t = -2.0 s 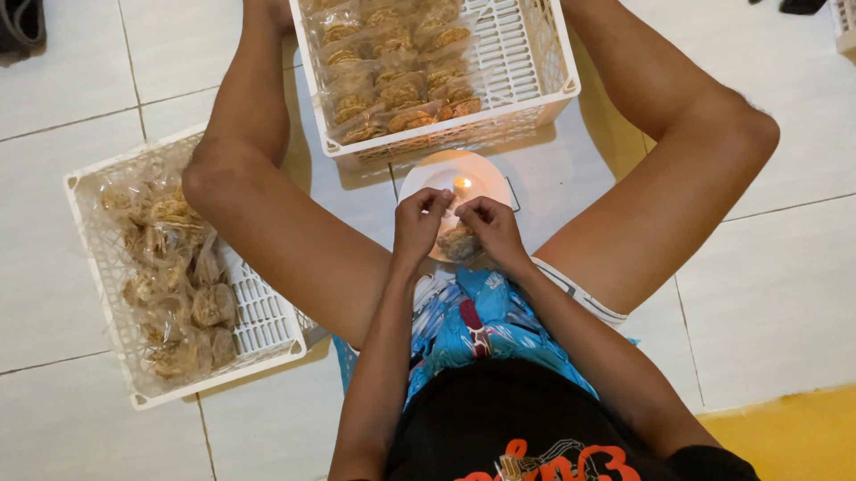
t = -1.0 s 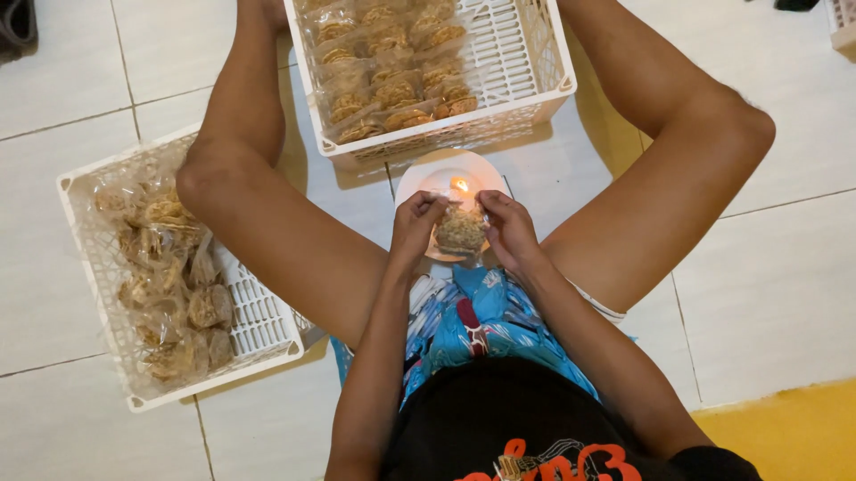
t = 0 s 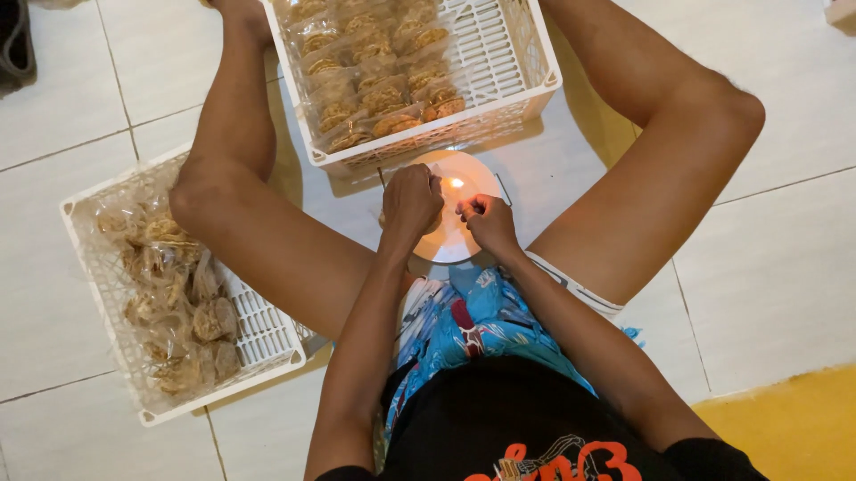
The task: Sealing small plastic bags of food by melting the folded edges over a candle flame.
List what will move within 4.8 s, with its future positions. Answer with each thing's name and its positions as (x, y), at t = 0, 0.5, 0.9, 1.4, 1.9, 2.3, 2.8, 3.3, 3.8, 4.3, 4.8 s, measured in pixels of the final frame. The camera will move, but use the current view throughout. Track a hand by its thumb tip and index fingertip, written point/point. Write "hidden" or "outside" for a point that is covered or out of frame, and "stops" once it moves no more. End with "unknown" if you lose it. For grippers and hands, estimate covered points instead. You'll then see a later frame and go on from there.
small clear plastic bag of crackers: (408, 215) (409, 211) (412, 212) (437, 224) (451, 233) (457, 240) (477, 248) (476, 247) (465, 243) (456, 244) (446, 240)
left hand: (437, 181)/(429, 188) (441, 176)/(432, 185) (441, 180)/(433, 188) (447, 189)/(438, 199) (454, 198)/(449, 208) (461, 208)/(456, 216) (475, 224)/(470, 229) (475, 223)/(468, 229) (463, 217)/(458, 223) (455, 215)/(452, 222) (437, 210)/(437, 216)
right hand: (458, 204)/(460, 215) (458, 201)/(460, 214) (459, 204)/(463, 217) (473, 215)/(475, 224) (485, 221)/(486, 232) (494, 227)/(494, 239) (475, 209)/(477, 203) (477, 208)/(477, 201) (474, 217)/(475, 214) (474, 216)/(474, 213) (472, 220)/(472, 221)

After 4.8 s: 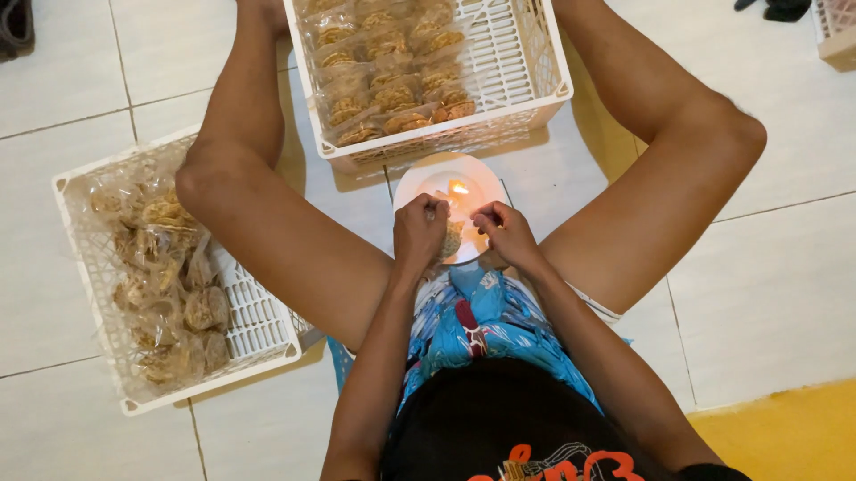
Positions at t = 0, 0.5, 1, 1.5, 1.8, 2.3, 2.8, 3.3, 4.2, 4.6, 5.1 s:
small clear plastic bag of crackers: (451, 237) (445, 225) (445, 223) (451, 221) (454, 223) (464, 223) (475, 225) (486, 231) (480, 243) stops
left hand: (444, 207)/(443, 212) (432, 200)/(431, 206) (427, 191)/(428, 200) (429, 190)/(433, 199) (435, 191)/(437, 199) (445, 188)/(449, 198) (464, 189)/(465, 196) (476, 198)/(474, 208) (481, 216)/(480, 217) (480, 221)/(481, 222) (485, 216)/(483, 219)
right hand: (477, 218)/(476, 219) (465, 199)/(469, 209) (463, 190)/(469, 199) (470, 189)/(477, 195) (474, 189)/(482, 196) (490, 189)/(497, 196) (508, 190)/(511, 196) (523, 200)/(525, 200) (483, 205)/(485, 196) (483, 207)/(483, 198) (492, 204)/(491, 205)

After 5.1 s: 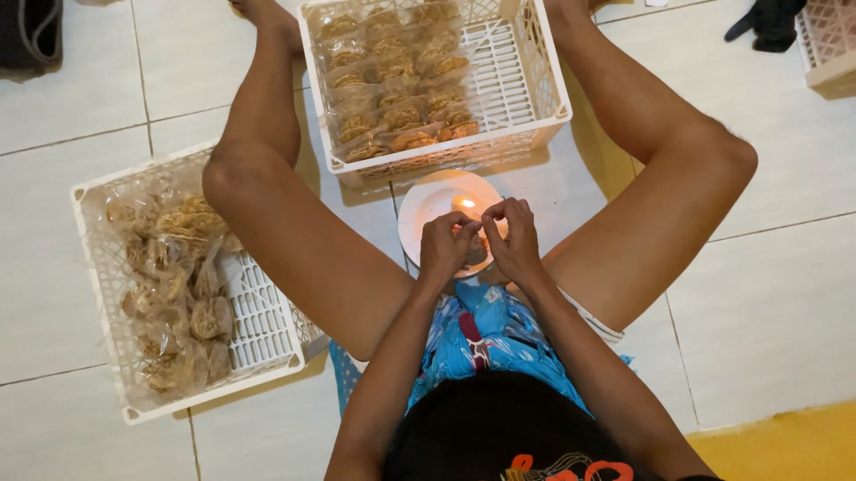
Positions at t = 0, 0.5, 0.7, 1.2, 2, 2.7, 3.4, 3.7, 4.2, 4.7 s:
small clear plastic bag of crackers: (475, 249) (471, 244) (470, 243) (460, 243) (457, 240) (466, 240) (471, 243) (470, 244) (467, 245) (460, 242)
left hand: (479, 228)/(477, 232) (473, 218)/(470, 222) (471, 216)/(469, 219) (446, 213)/(444, 216) (432, 212)/(435, 225) (447, 206)/(446, 214) (454, 207)/(452, 216) (455, 210)/(453, 216) (457, 211)/(453, 218) (445, 209)/(445, 217)
right hand: (487, 216)/(485, 218) (488, 215)/(491, 219) (489, 213)/(492, 210) (490, 219)/(486, 217) (471, 208)/(474, 213) (484, 201)/(487, 208) (492, 199)/(487, 199) (488, 202)/(484, 201) (481, 206)/(480, 205) (474, 207)/(480, 206)

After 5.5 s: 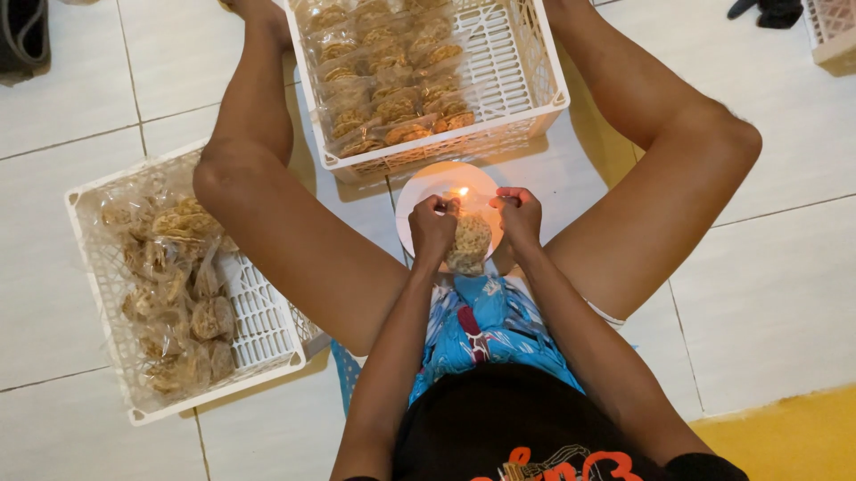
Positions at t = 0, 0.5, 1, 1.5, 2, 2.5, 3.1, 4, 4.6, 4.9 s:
small clear plastic bag of crackers: (469, 238) (472, 241) (471, 241) (468, 242) (471, 240) (464, 237) (453, 236) (446, 233) (452, 232) (457, 232)
left hand: (453, 202)/(452, 210) (463, 205)/(459, 213) (463, 204)/(460, 212) (460, 205)/(457, 213) (463, 207)/(462, 214) (457, 204)/(456, 205) (440, 204)/(440, 207) (429, 202)/(431, 204) (437, 200)/(438, 205) (442, 200)/(445, 205)
right hand: (492, 200)/(500, 194) (479, 200)/(485, 186) (480, 200)/(481, 198) (477, 202)/(478, 197) (478, 202)/(480, 200) (476, 202)/(476, 200) (475, 219)/(473, 210) (465, 204)/(470, 210) (474, 205)/(480, 214) (481, 209)/(487, 217)

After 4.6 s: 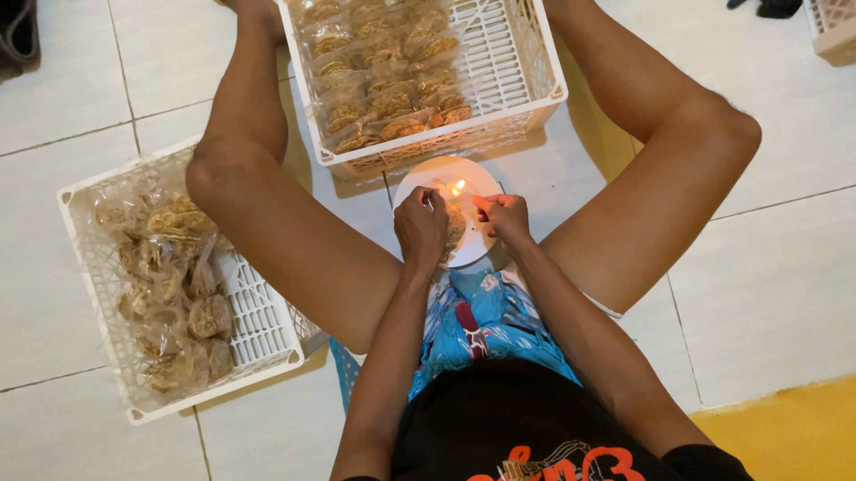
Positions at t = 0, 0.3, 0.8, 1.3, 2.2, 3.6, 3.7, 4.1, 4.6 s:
small clear plastic bag of crackers: (451, 227) (457, 228) (468, 233) (476, 246) (465, 241) (473, 230) (471, 230) (467, 230) (459, 240)
left hand: (436, 196)/(437, 200) (441, 195)/(444, 200) (456, 199)/(457, 208) (472, 212)/(469, 216) (456, 213)/(454, 215) (439, 215)/(439, 224) (439, 216)/(438, 225) (432, 219)/(433, 228) (427, 235)/(424, 244)
right hand: (473, 200)/(479, 209) (481, 203)/(486, 212) (502, 212)/(503, 217) (491, 203)/(490, 193) (484, 216)/(481, 218) (477, 195)/(480, 199) (473, 195)/(477, 199) (468, 195)/(471, 198) (459, 205)/(461, 207)

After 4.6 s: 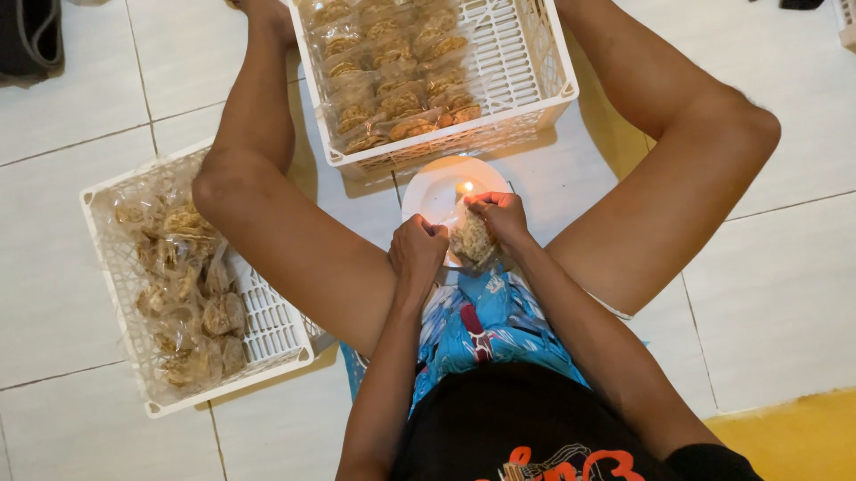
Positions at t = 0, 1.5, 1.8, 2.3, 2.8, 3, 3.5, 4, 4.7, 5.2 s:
left hand: (436, 232)/(434, 241) (442, 234)/(431, 226) (459, 227)/(456, 224) (455, 225)/(452, 223) (461, 215)/(461, 214) (458, 214)/(462, 215) (462, 211)/(461, 210) (464, 221)/(463, 222) (462, 206)/(462, 209) (458, 200)/(458, 205)
right hand: (469, 200)/(472, 203) (476, 212)/(476, 209) (473, 217)/(472, 213) (468, 215)/(469, 210) (466, 217)/(467, 216) (467, 218)/(468, 217) (466, 219)/(469, 218) (474, 212)/(475, 213) (487, 195)/(487, 200) (480, 189)/(483, 193)

